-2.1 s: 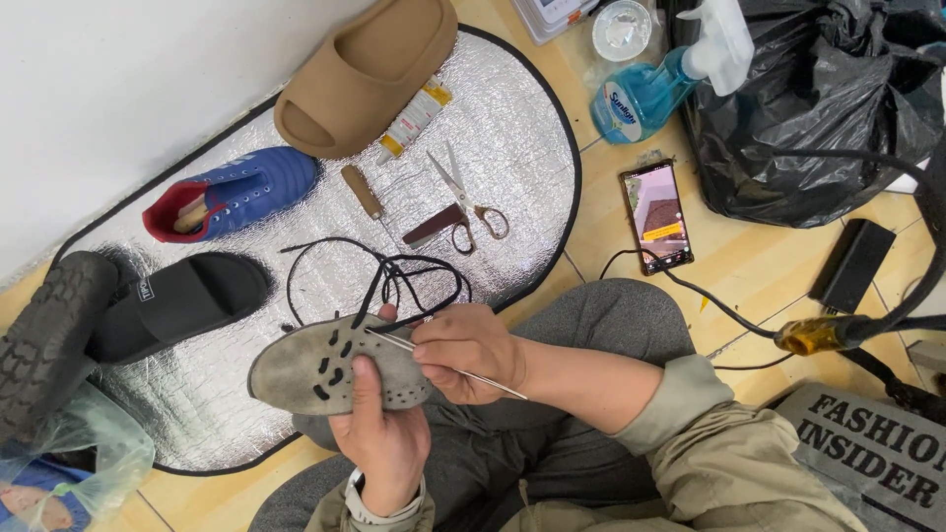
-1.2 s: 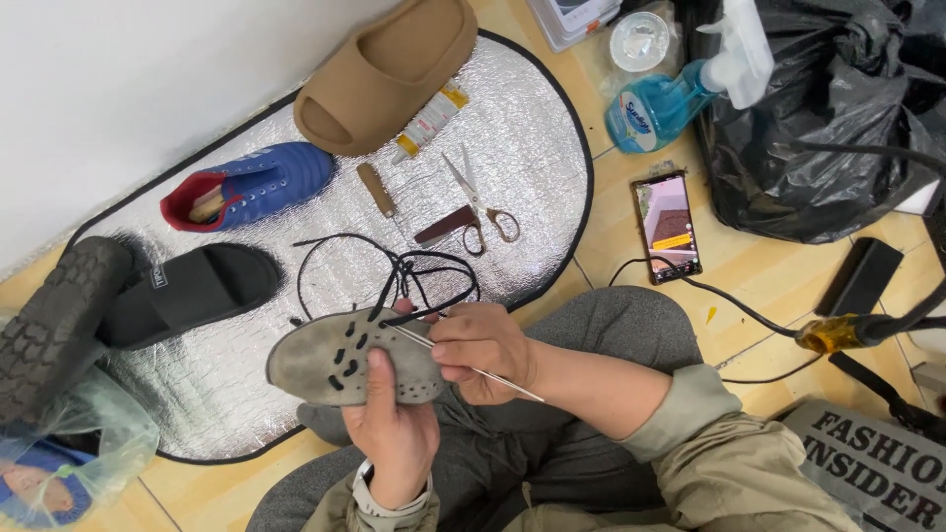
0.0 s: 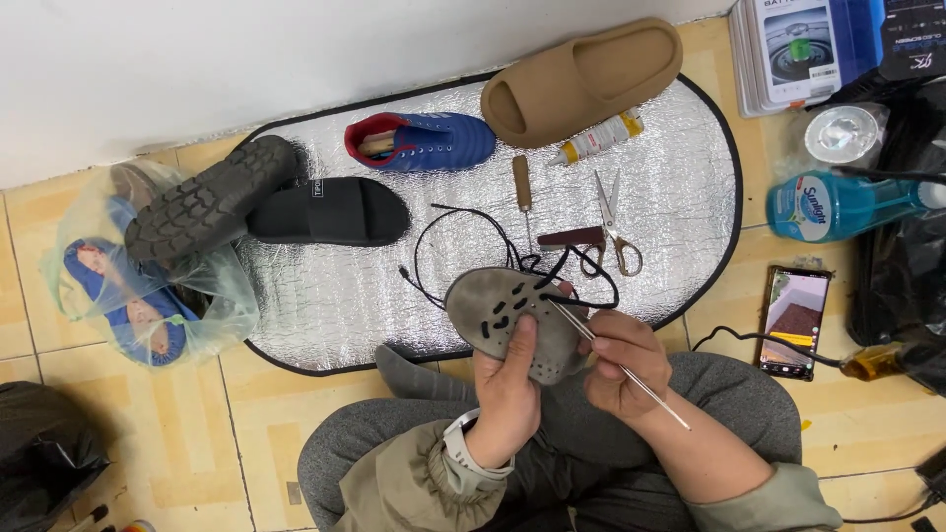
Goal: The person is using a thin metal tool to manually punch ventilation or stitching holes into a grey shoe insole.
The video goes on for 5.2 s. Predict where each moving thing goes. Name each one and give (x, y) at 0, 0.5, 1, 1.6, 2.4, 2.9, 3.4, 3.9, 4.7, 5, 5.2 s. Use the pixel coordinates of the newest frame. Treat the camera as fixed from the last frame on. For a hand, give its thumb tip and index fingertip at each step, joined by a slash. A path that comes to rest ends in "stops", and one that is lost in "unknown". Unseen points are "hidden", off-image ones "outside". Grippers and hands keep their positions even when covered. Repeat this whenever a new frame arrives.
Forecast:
right hand: (600, 366)/(600, 344) (602, 367)/(601, 350) (600, 364)/(601, 346) (598, 358)/(602, 344) (595, 366)/(601, 350) (604, 362)/(604, 347) (600, 361)/(603, 347) (602, 360)/(608, 344) (604, 359)/(605, 344) (616, 373)/(612, 352) (618, 373)/(612, 353)

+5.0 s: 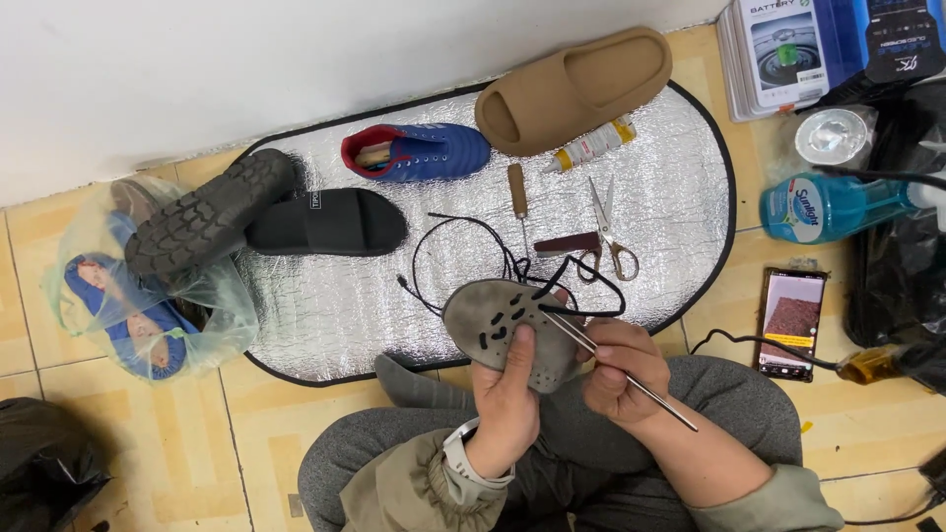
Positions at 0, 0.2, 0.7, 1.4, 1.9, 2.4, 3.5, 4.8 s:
grey insole threaded with black lace: (508, 331) (509, 329) (508, 331) (515, 337) (508, 329) (496, 346) (502, 350) (505, 349)
long metal tweezers: (619, 369) (620, 368) (613, 370) (623, 378) (670, 383) (642, 369) stops
left hand: (524, 337)/(530, 310) (525, 336)/(531, 312) (526, 336)/(531, 307) (533, 340)/(545, 304) (512, 329)/(522, 328) (497, 342)/(514, 322) (507, 342)/(522, 335) (510, 339)/(523, 331)
right hand: (607, 373)/(604, 352) (609, 373)/(603, 354) (597, 364)/(598, 352) (606, 377)/(608, 359) (664, 387)/(657, 368) (625, 390)/(609, 375) (623, 379)/(607, 370) (613, 377)/(601, 369)

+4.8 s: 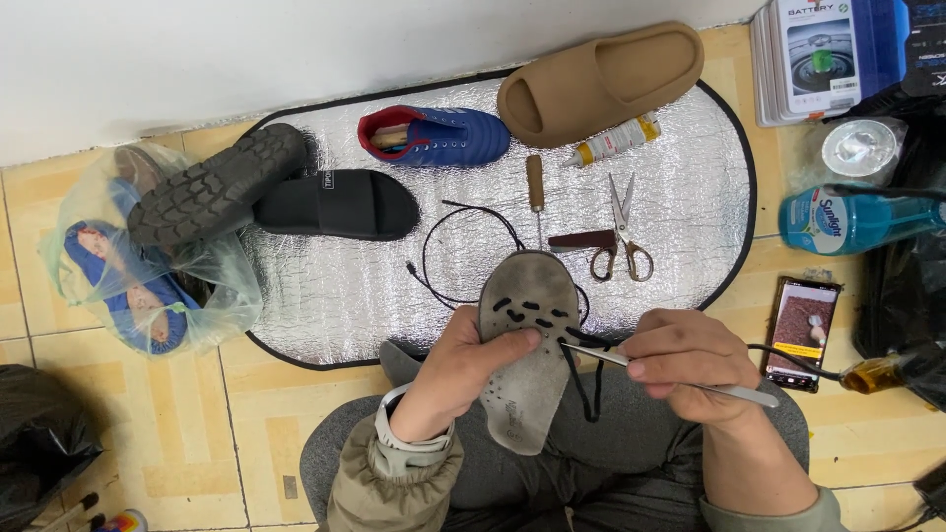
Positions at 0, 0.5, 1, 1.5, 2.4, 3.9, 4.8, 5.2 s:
grey insole threaded with black lace: (526, 350) (529, 356) (527, 348) (528, 351) (529, 338) (544, 346) (543, 324) (567, 350)
long metal tweezers: (670, 374) (663, 366) (669, 376) (671, 374) (656, 375) (655, 381) (670, 345) (665, 357)
left hand: (532, 339)/(545, 332) (532, 337)/(548, 332) (534, 332)/(547, 326) (532, 339)/(548, 332) (546, 349)/(547, 297) (557, 356)/(550, 319) (526, 334)/(554, 296) (532, 330)/(557, 294)
right hand: (644, 386)/(630, 377) (641, 374)/(623, 369) (643, 391)/(626, 375) (642, 383)/(628, 375) (636, 373)/(632, 355) (632, 376)/(630, 361) (647, 341)/(637, 335) (633, 359)/(617, 345)

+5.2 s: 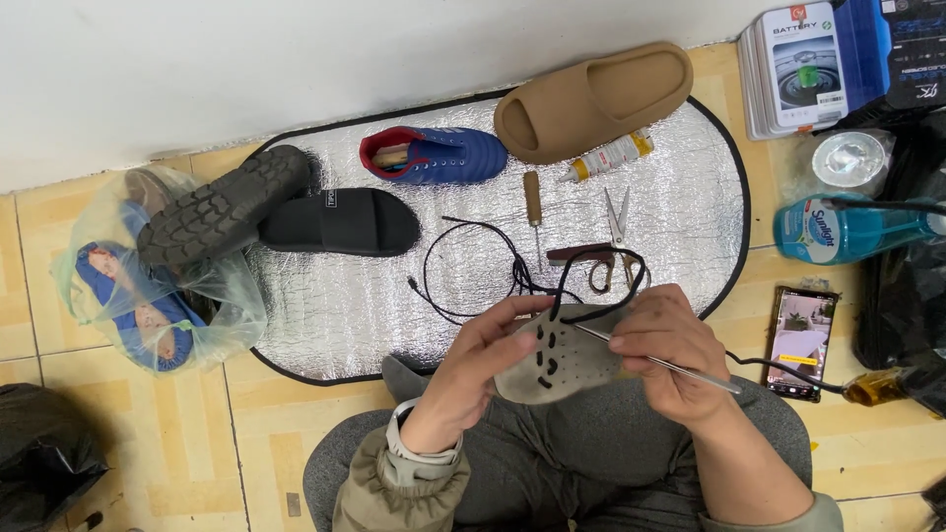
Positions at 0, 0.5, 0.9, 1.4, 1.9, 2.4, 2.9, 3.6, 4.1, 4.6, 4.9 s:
grey insole threaded with black lace: (562, 355) (577, 344) (569, 350) (559, 352) (555, 346) (555, 348) (558, 344) (556, 350) stops
long metal tweezers: (653, 358) (664, 337) (662, 336) (650, 346) (658, 338) (653, 339) (662, 328) (643, 330) (643, 329) (653, 335) (645, 333)
left hand: (526, 335)/(551, 301) (544, 348)/(551, 299) (538, 358)/(548, 303) (536, 359)/(547, 303) (534, 356)/(538, 306) (536, 357)/(537, 305) (536, 351)/(543, 302) (533, 346)/(539, 307) stops
right hand: (623, 360)/(608, 347) (653, 341)/(628, 327) (649, 344)/(632, 333) (617, 344)/(613, 339) (628, 341)/(628, 332) (620, 341)/(623, 335) (638, 334)/(626, 322) (641, 339)/(620, 328) stops

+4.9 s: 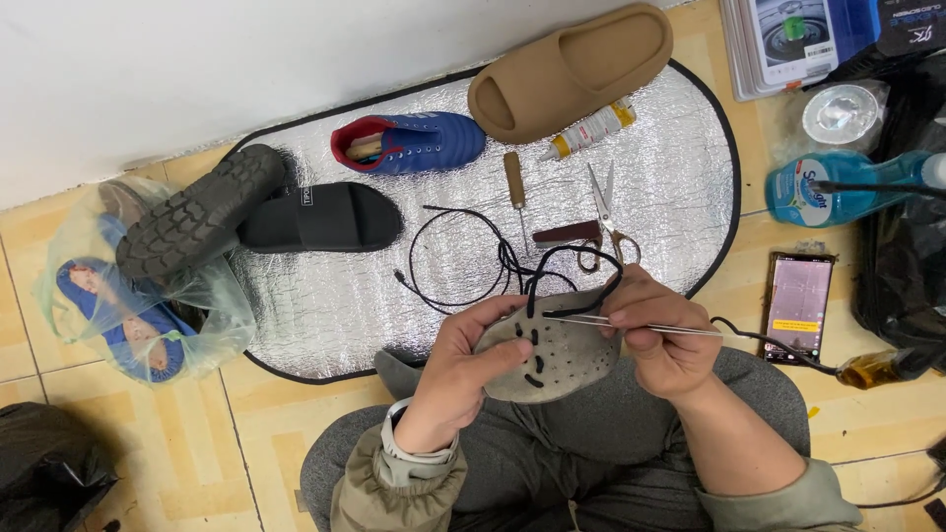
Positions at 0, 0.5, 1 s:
long metal tweezers: (636, 325) (654, 335) (650, 330)

